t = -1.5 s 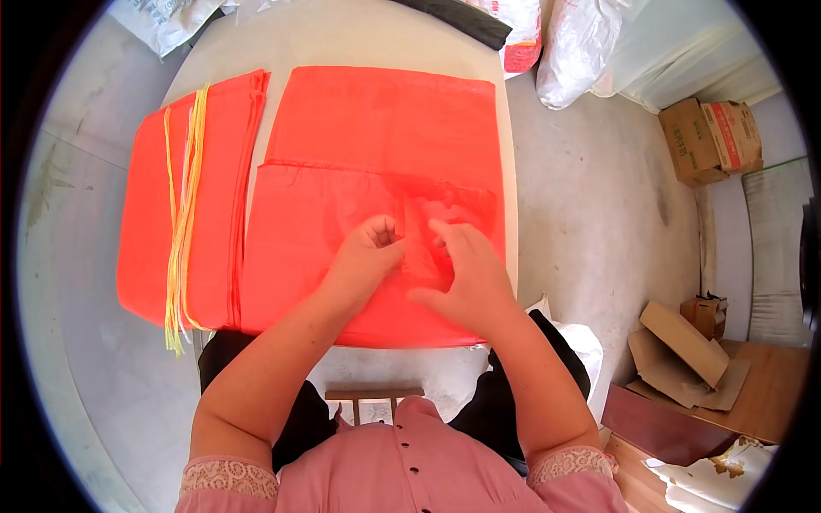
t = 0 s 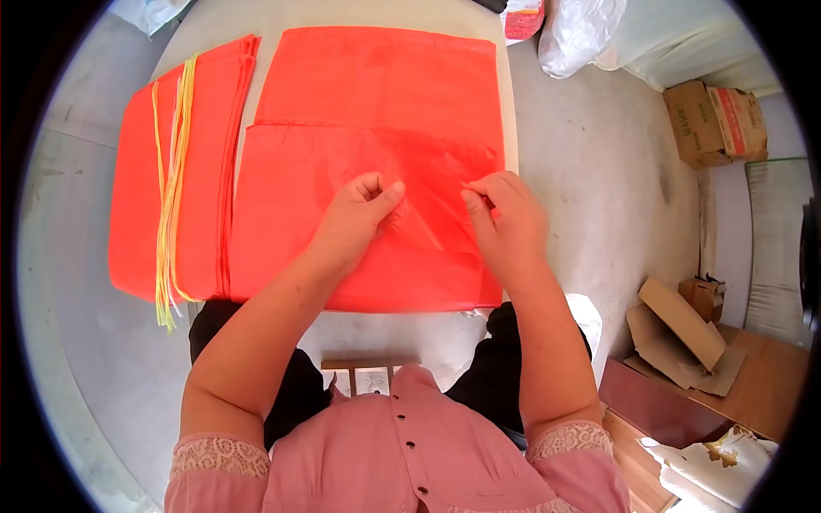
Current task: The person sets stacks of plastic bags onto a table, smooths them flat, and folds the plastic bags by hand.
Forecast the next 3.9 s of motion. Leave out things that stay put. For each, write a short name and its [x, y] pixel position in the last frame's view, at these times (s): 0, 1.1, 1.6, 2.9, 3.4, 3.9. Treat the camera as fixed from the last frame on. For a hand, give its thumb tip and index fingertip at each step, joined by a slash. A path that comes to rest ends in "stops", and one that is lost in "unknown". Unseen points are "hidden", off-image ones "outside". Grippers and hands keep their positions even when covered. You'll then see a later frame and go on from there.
left hand: [399, 181]/[395, 198] [368, 162]/[408, 185] [377, 164]/[418, 182] [337, 200]/[340, 147] [327, 181]/[337, 136] [286, 154]/[305, 115]
right hand: [463, 200]/[472, 182] [410, 238]/[415, 185] [391, 233]/[413, 167] [402, 230]/[418, 173] [424, 208]/[437, 164] [455, 177]/[455, 142]

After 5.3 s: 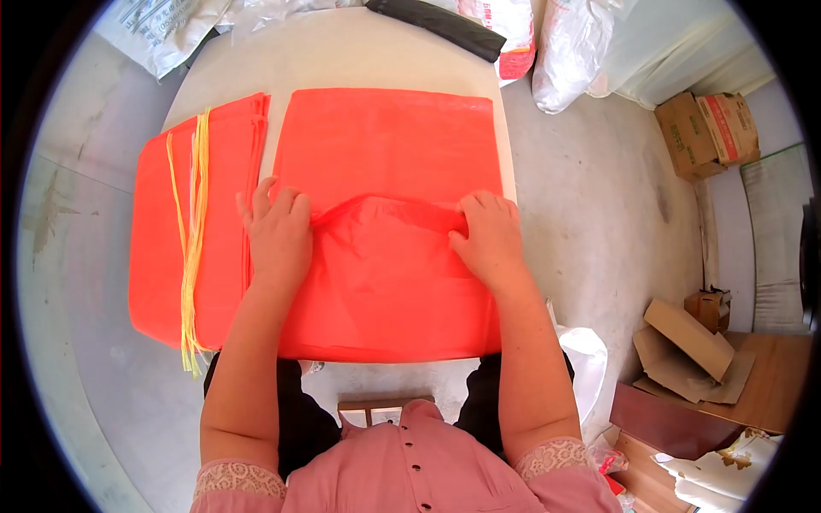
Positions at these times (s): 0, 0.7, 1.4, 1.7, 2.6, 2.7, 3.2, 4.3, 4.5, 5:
left hand: [297, 217]/[301, 210] [280, 217]/[281, 215] [287, 234]/[288, 228] [285, 246]/[280, 238] [287, 238]/[279, 230] [287, 235]/[278, 228] [295, 220]/[284, 214] [288, 220]/[289, 216] [290, 219]/[288, 214] [289, 217]/[284, 208]
right hand: [458, 232]/[462, 214] [469, 236]/[468, 234] [468, 246]/[463, 239] [471, 255]/[468, 245] [478, 252]/[483, 245] [481, 247]/[485, 243] [493, 221]/[498, 220] [484, 220]/[487, 215] [487, 220]/[490, 216] [492, 219]/[491, 212]

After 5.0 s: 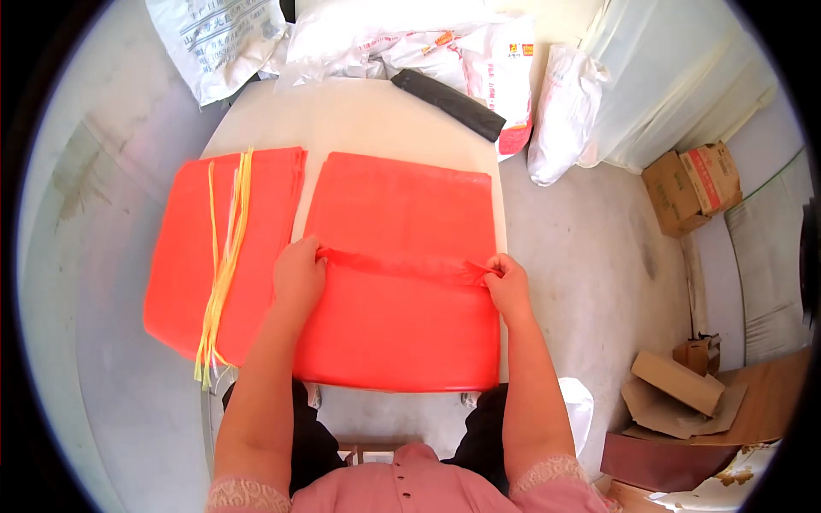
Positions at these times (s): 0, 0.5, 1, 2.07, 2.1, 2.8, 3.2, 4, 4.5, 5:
stack of red plastic bags: [399, 321] [398, 307] [397, 284] [400, 270] stops
left hand: [321, 258]/[318, 250] [327, 229]/[325, 219] [332, 186]/[330, 175] [380, 192]/[378, 163] [379, 193]/[377, 163] [333, 177]/[326, 151] [329, 182]/[325, 161] [375, 193]/[370, 162] stops
right hand: [487, 275]/[486, 268] [489, 244]/[488, 240] [480, 207]/[482, 200] [437, 204]/[449, 177] [441, 204]/[453, 176] [479, 192]/[488, 176] [489, 183]/[485, 175] [442, 200]/[454, 174] [448, 197]/[467, 173] [461, 193]/[482, 172]

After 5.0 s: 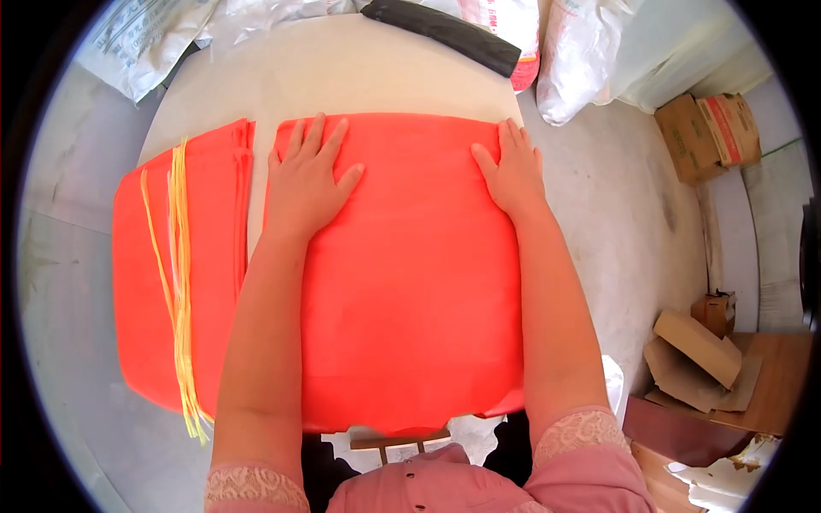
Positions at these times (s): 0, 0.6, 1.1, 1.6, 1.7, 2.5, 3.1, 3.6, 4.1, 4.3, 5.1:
stack of red plastic bags: [403, 259] [403, 259] [403, 259] [403, 263] [403, 266] [398, 267] [401, 276] [393, 284] [398, 289] stops
left hand: [353, 167]/[338, 123] [341, 171]/[330, 119] [348, 378]/[338, 326] [307, 387]/[281, 352] [306, 394]/[279, 362] [285, 422]/[276, 408] [304, 428]/[302, 416] [284, 421]/[280, 408] [290, 425]/[282, 408] [296, 432]/[289, 416] [300, 427]/[300, 415]
right hand: [478, 151]/[505, 120] [417, 355]/[404, 299] [448, 357]/[450, 312] [543, 361]/[546, 333] [540, 366]/[543, 337] [529, 392]/[551, 364] [510, 405]/[530, 372] [493, 420]/[514, 385] [504, 412]/[524, 378] [510, 416]/[529, 384] [514, 341]/[542, 302]

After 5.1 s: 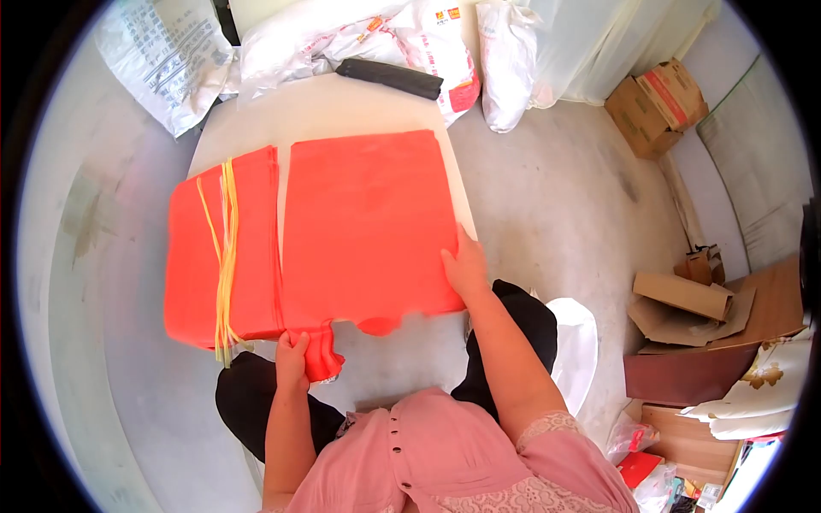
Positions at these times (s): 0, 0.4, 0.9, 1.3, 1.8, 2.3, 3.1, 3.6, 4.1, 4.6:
left hand: [304, 332]/[305, 325] [306, 331]/[306, 325] [307, 331]/[306, 324] [313, 339]/[288, 327] [326, 294]/[304, 266] [242, 296]/[217, 284] [289, 303]/[283, 271] [343, 318]/[346, 279] [340, 320]/[343, 278] [358, 311]/[361, 302]
right hand: [447, 251]/[461, 223] [449, 242]/[455, 216] [448, 240]/[449, 220] [420, 268]/[419, 242] [403, 285]/[405, 251] [405, 283]/[408, 251] [404, 282]/[407, 251] [403, 301]/[401, 274] [388, 328]/[372, 310] [383, 311]/[375, 294]

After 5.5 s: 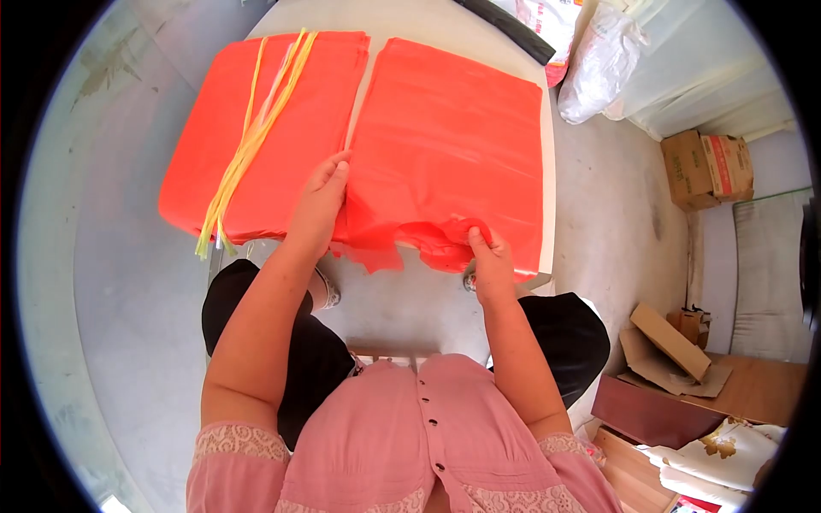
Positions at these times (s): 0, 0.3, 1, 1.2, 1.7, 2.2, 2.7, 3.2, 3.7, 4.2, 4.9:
single red plastic bag: [436, 180] [435, 181] [457, 170] [459, 170] [465, 175] [455, 183] [485, 211] [632, 319] [504, 179] [426, 162] [440, 158]
left hand: [341, 161]/[353, 154] [350, 165]/[352, 157] [431, 242]/[444, 232] [429, 242]/[445, 234] [428, 229]/[442, 215] [428, 269]/[431, 253] [437, 290]/[449, 271] [510, 339]/[527, 330] [453, 285]/[460, 284] [439, 286]/[446, 285] [444, 288]/[452, 295]
right hand: [471, 226]/[458, 218] [474, 227]/[461, 221] [480, 245]/[472, 228] [519, 226]/[507, 220] [565, 226]/[550, 215] [555, 164]/[541, 159] [586, 220]/[582, 206] [706, 243]/[693, 239] [512, 79]/[521, 90] [374, 80]/[386, 66] [473, 99]/[476, 76]

